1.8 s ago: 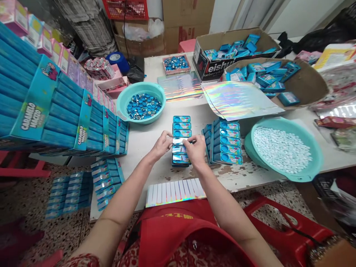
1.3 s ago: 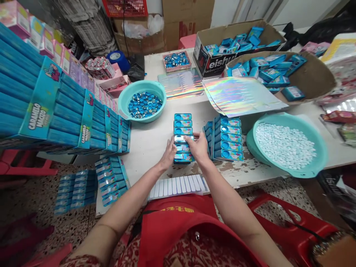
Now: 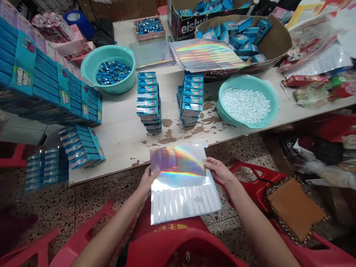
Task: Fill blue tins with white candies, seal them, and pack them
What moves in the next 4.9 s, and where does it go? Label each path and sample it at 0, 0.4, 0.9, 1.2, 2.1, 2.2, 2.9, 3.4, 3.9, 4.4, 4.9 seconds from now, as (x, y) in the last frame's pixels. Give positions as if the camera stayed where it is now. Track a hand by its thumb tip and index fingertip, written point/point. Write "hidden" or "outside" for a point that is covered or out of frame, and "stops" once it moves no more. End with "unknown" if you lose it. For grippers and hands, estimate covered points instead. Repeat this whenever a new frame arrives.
holographic sticker sheet: (182, 182) (194, 183) (180, 194) (168, 194) (140, 179) (138, 174) (141, 150) (139, 150) (138, 148) (110, 130) (110, 130)
holographic seal strip: hidden hidden hidden hidden hidden hidden hidden hidden (147, 137) (135, 103) (134, 86)
left hand: (159, 171)/(157, 166) (169, 173)/(159, 157) (157, 184)/(158, 180) (146, 182)/(148, 184) (118, 168)/(120, 171) (117, 169)/(119, 172) (144, 142)/(146, 141) (147, 141)/(149, 144) (144, 137)/(147, 138) (129, 103)/(133, 107) (128, 85)/(129, 88)
right hand: (204, 164)/(203, 162) (223, 175)/(225, 167) (206, 183)/(205, 176) (187, 176)/(188, 173) (161, 157)/(165, 160) (158, 158)/(162, 158) (152, 142)/(154, 144) (154, 146)/(149, 142) (150, 138)/(152, 140) (136, 99)/(142, 105) (137, 83)/(140, 88)

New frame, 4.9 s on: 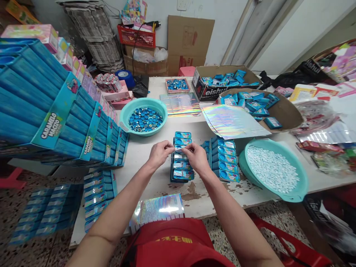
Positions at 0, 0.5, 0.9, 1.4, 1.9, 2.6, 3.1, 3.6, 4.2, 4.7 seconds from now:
holographic seal strip: (180, 149) (184, 148) (186, 151) (187, 152) (188, 155) (188, 158) (189, 165) (203, 169) (199, 183) (187, 173)
left hand: (175, 149)/(174, 149) (166, 140)/(167, 142) (182, 155)/(179, 146) (183, 156)/(183, 148) (180, 152)/(181, 154) (164, 149)/(171, 151) (179, 165)/(179, 167) (149, 146)/(150, 146) (190, 172)/(191, 174) (178, 167)/(174, 175)
right hand: (183, 148)/(185, 151) (186, 146)/(190, 150) (193, 150)/(195, 153) (196, 151)/(197, 153) (194, 153)/(197, 155) (198, 158)/(200, 159) (197, 165)/(199, 166) (209, 171)/(211, 173) (211, 184)/(212, 186) (192, 171)/(194, 175)

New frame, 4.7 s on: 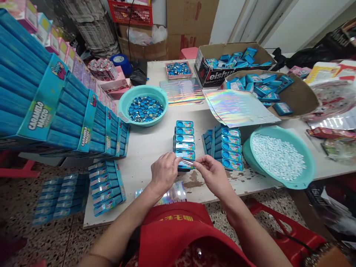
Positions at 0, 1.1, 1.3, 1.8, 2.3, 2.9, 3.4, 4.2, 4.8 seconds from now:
holographic seal strip: (187, 162) (182, 138) stops
holographic seal strip: hidden hidden hidden hidden hidden (175, 188) (174, 185) (181, 138) (180, 132)
left hand: (178, 158)/(174, 166) (177, 137)/(173, 143) (173, 140)/(171, 147) (180, 148)/(176, 140) (179, 149)/(177, 143) (173, 189)/(173, 188) (171, 183)/(172, 185) (174, 140)/(176, 137) (175, 130)/(175, 127)
right hand: (192, 161)/(195, 164) (186, 137)/(193, 133) (188, 136)/(190, 137) (187, 137)/(191, 140) (185, 136)/(192, 140) (179, 188)/(177, 185) (179, 192)/(175, 188) (185, 139)/(186, 139) (185, 129)/(194, 126)

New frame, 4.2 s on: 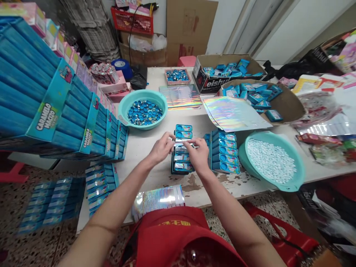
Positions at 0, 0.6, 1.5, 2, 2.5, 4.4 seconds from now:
holographic seal strip: (182, 141) (181, 135) (76, 181) stops
holographic seal strip: hidden hidden hidden (175, 192) (181, 126) (76, 172)
left hand: (175, 143)/(177, 140) (176, 134)/(175, 131) (166, 189)/(167, 189) (173, 190)/(176, 186) (175, 128)/(177, 126) unknown
right hand: (186, 142)/(186, 143) (185, 133)/(193, 130) (174, 195)/(170, 190) (178, 195)/(179, 198) (187, 127)/(187, 128) (142, 190)/(137, 189)

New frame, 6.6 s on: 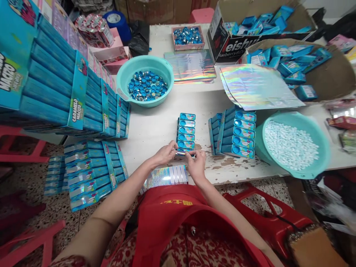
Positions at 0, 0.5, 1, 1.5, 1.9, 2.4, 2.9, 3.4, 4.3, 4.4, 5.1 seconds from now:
holographic seal strip: hidden hidden hidden hidden (176, 163) (184, 143) stops
holographic seal strip: hidden hidden hidden hidden hidden hidden hidden hidden (177, 159) (179, 151) (184, 136)
left hand: (175, 151)/(178, 149) (172, 159)/(175, 149) (161, 173)/(163, 172) (160, 167)/(163, 168) (174, 165)/(175, 166) (176, 141)/(178, 139) (172, 156)/(171, 154) (157, 170)/(158, 172) (173, 160)/(173, 164) (175, 150)/(176, 153) (179, 142)/(177, 136)
right hand: (187, 152)/(189, 155) (188, 150)/(195, 149) (172, 173)/(169, 170) (168, 174)/(168, 174) (178, 162)/(180, 165) (187, 142)/(188, 143) (193, 144)/(197, 141) (164, 175)/(160, 170) (180, 157)/(181, 160) (184, 149)/(185, 151) (189, 134)/(196, 132)

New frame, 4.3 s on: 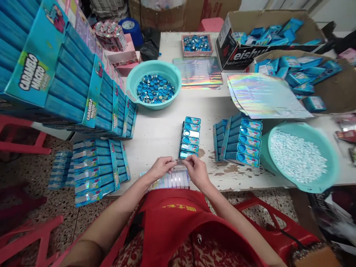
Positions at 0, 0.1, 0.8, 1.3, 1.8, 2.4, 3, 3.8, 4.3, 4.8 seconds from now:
holographic sticker sheet: (170, 179) (170, 179) (170, 179) (159, 182) (158, 179) (170, 177) (170, 177) (155, 180) (156, 182) (165, 178)
holographic seal strip: (180, 162) (183, 154) (189, 140) stops
holographic seal strip: hidden hidden hidden hidden hidden (184, 142) (191, 132) stops
holographic seal strip: hidden hidden hidden hidden hidden hidden hidden hidden (159, 175) (189, 125)
left hand: (177, 163)/(176, 166) (179, 153)/(180, 155) (183, 145)/(181, 139) (155, 177)/(156, 175) (155, 170)/(156, 172) (179, 141)/(181, 141) (186, 137)/(183, 132) (150, 173)/(151, 175) (158, 167)/(160, 166) (181, 123)/(183, 121)
right hand: (183, 160)/(184, 163) (188, 152)/(189, 155) (193, 138)/(200, 137) (164, 174)/(161, 169) (162, 177)/(162, 176) (189, 141)/(191, 142) (194, 131)/(199, 130) (158, 180)/(154, 175) (162, 170)/(163, 172) (193, 125)/(194, 126)

